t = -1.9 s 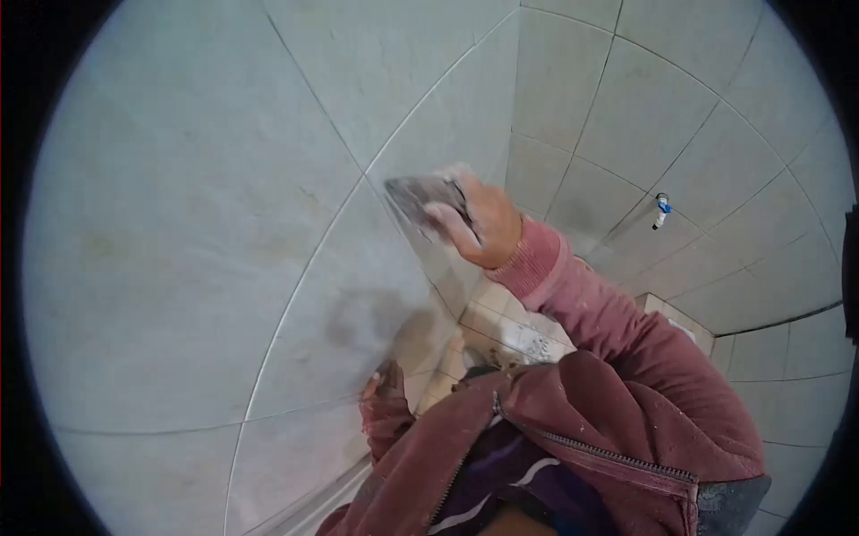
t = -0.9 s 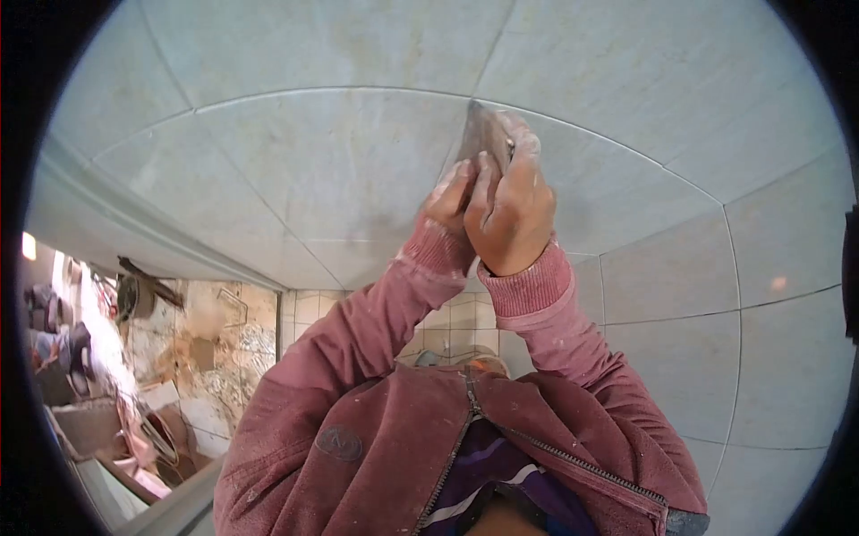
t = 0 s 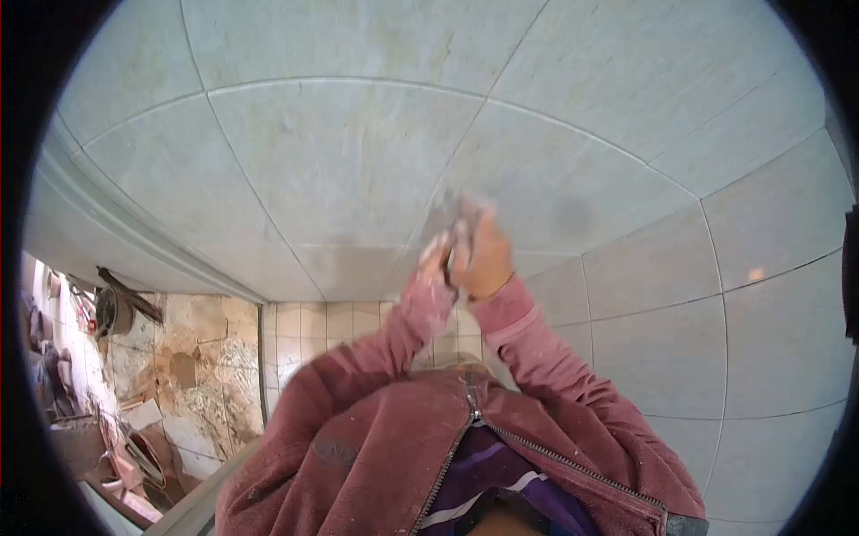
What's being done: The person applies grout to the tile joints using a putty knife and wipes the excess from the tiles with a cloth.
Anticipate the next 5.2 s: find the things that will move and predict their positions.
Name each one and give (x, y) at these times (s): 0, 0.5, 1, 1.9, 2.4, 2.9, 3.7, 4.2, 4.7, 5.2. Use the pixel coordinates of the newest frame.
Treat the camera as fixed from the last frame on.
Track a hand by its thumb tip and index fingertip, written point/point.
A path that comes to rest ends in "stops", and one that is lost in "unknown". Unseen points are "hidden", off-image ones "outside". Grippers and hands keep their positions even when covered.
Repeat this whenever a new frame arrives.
flat metal scraper blade: (456, 218) (433, 240) (496, 135) (466, 215) (501, 131) (517, 131) (511, 109) (484, 150) (424, 282) (456, 191)
left hand: (464, 252)/(467, 241) (444, 281)/(446, 257) (471, 156)/(486, 165) (450, 229)/(467, 227) (464, 161)/(488, 164) (473, 157)/(498, 159) (471, 154)/(500, 142) (453, 169)/(488, 162) (438, 290)/(443, 282) (441, 193)/(453, 199)
right hand: (457, 232)/(457, 203) (441, 239)/(438, 212) (503, 146)/(512, 111) (465, 223)/(471, 191) (502, 150)/(513, 108) (513, 151)/(530, 112) (503, 137)/(514, 94) (481, 167)/(490, 133) (423, 271)/(427, 246) (454, 202)/(461, 177)

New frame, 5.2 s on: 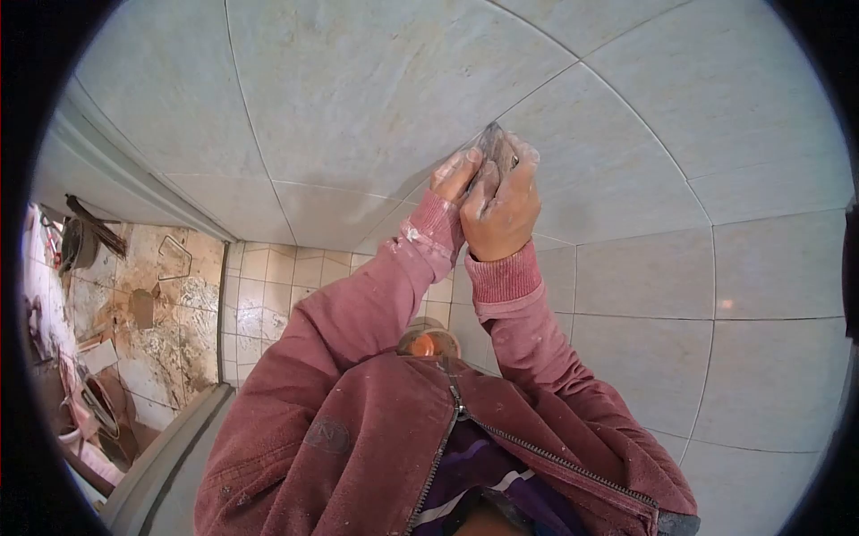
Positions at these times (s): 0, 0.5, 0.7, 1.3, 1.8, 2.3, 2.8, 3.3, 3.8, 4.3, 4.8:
flat metal scraper blade: (497, 151) (457, 190) (476, 175) (433, 222) (446, 194) (472, 177) (475, 178) (497, 163) (462, 198) (486, 156) (509, 153)
left hand: (475, 149)/(486, 160) (450, 195)/(460, 204) (449, 181)/(466, 189) (416, 225)/(435, 228) (442, 206)/(449, 200) (447, 175)/(464, 181) (443, 187)/(462, 191) (467, 161)/(486, 167) (437, 204)/(455, 199) (471, 196)/(487, 193) (480, 148)/(504, 156)
right hand: (494, 163)/(510, 136) (457, 195)/(466, 172) (469, 194)/(480, 168) (429, 229)/(433, 207) (443, 201)/(446, 179) (465, 186)/(479, 160) (466, 198)/(475, 170) (494, 174)/(508, 144) (458, 203)/(466, 180) (463, 184)/(475, 161) (502, 166)/(521, 133)

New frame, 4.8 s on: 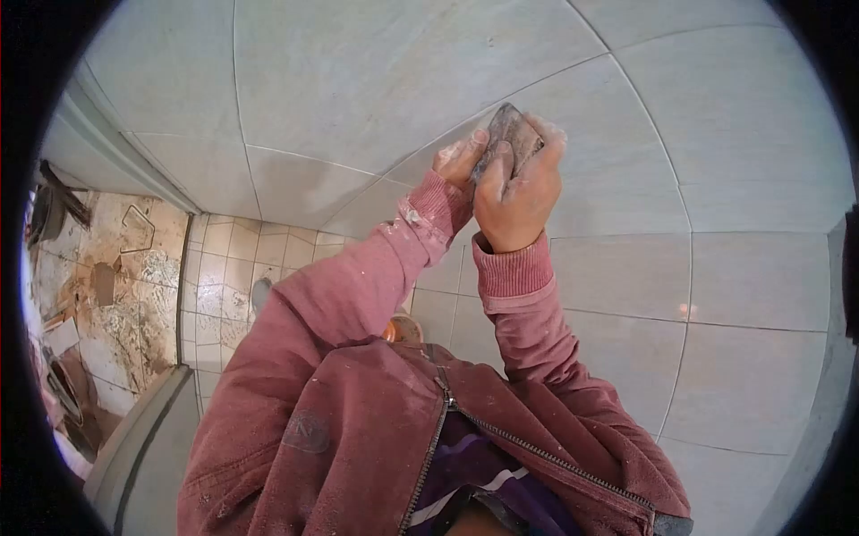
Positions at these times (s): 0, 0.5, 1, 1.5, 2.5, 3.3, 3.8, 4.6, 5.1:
flat metal scraper blade: (511, 137) (435, 164) (402, 205) (392, 188) (429, 173) (401, 187) (447, 162) (450, 157) (395, 272)
left hand: (479, 129)/(501, 139) (429, 177)/(433, 169) (384, 207)/(396, 209) (391, 195)/(403, 198) (409, 173)/(423, 179) (393, 188)/(407, 190) (425, 157)/(440, 160) (428, 143)/(439, 157) (371, 250)/(358, 230)
right hand: (507, 148)/(531, 118) (429, 177)/(442, 156) (395, 209)/(403, 188) (391, 199)/(401, 177) (421, 180)/(437, 157) (390, 195)/(403, 177) (438, 169)/(459, 149) (447, 163)/(466, 144) (397, 268)/(404, 252)

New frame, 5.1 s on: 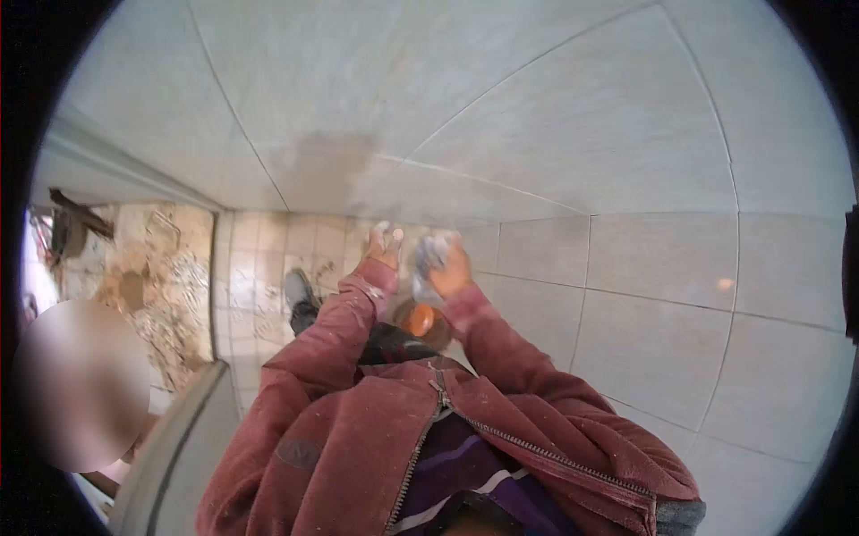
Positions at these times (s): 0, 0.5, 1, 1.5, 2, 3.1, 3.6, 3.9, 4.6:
flat metal scraper blade: (428, 261) (466, 327) (471, 326) (530, 224) (500, 110) outside (263, 163) outside (515, 131)
left hand: (401, 238)/(386, 217) (401, 160)/(426, 127) (559, 68)/outside (389, 273)/(394, 239) (256, 301)/(256, 263) (172, 1)/outside (284, 178)/(298, 172) (246, 141)/(277, 137) (242, 169)/(252, 149)
right hand: (430, 256)/(437, 239) (465, 333)/(471, 316) (471, 329)/(479, 314) (535, 234)/(539, 219) (493, 131)/(521, 101) unknown

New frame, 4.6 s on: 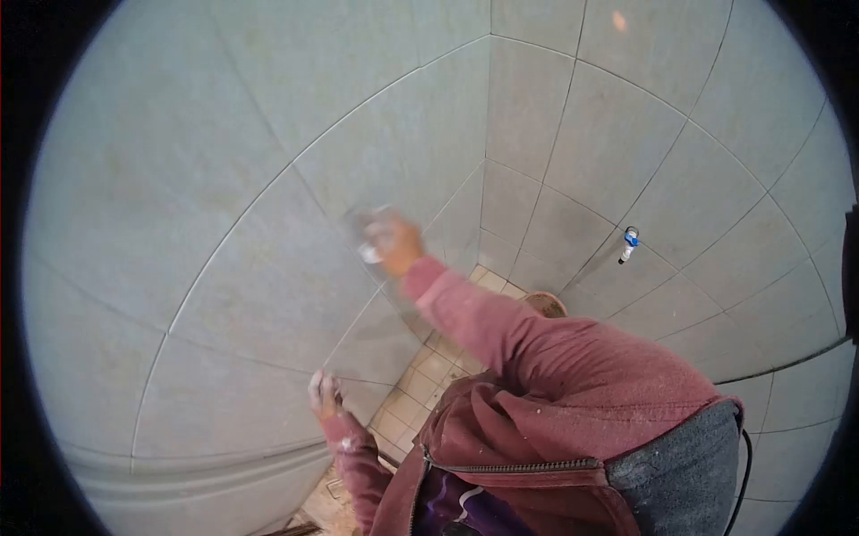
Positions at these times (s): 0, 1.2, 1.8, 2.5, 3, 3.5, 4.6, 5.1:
flat metal scraper blade: (366, 233) (424, 139) (435, 149) (453, 174) (434, 155) (430, 149) (436, 156) (432, 132)
left hand: (327, 379)/(321, 370) (463, 176)/(451, 167) (442, 169)/(444, 164) (461, 194)/(454, 194) (437, 171)/(449, 160) (456, 158)/(457, 155) (454, 176)/(455, 169) (469, 151)/(455, 144)
right hand: (373, 231)/(376, 211) (443, 142)/(430, 124) (450, 145)/(443, 129) (462, 170)/(457, 158) (448, 156)/(436, 145) (448, 147)/(437, 134) (453, 152)/(438, 142) (451, 138)/(434, 118)

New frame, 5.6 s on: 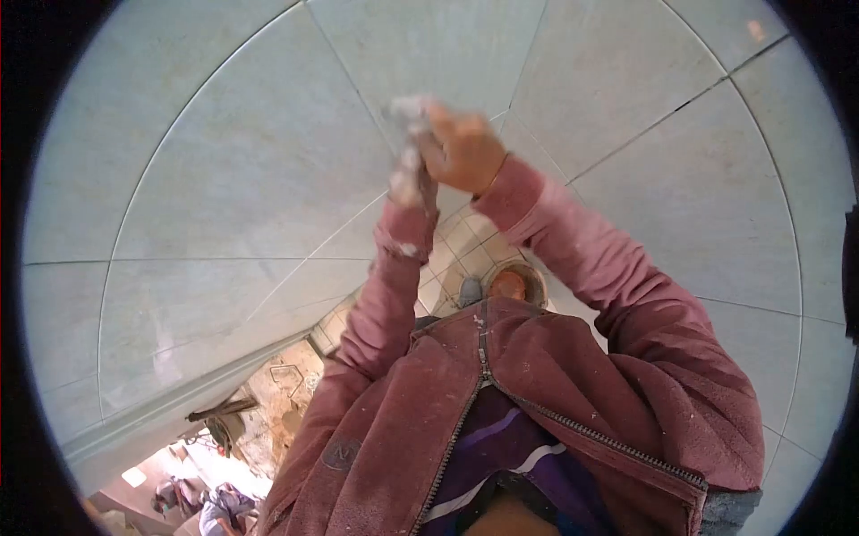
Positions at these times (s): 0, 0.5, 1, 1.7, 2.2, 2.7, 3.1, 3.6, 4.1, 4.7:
flat metal scraper blade: (408, 118) (412, 139) (375, 95) (345, 18) (355, 67) (370, 95) (365, 69) (408, 125) (395, 112) (408, 157)
left hand: (420, 154)/(428, 140) (458, 175)/(451, 152) (449, 131)/(430, 102) (425, 112)/(420, 87) (415, 110)/(417, 84) unknown
right hand: (416, 141)/(401, 120) (422, 140)/(414, 120) (393, 106)/(382, 80) (375, 52)/(352, 10) (371, 77)/(356, 41) (383, 111)/(370, 84) (393, 103)/(369, 70) (420, 145)/(415, 127) (403, 136)/(398, 120) (409, 137)/(408, 128)

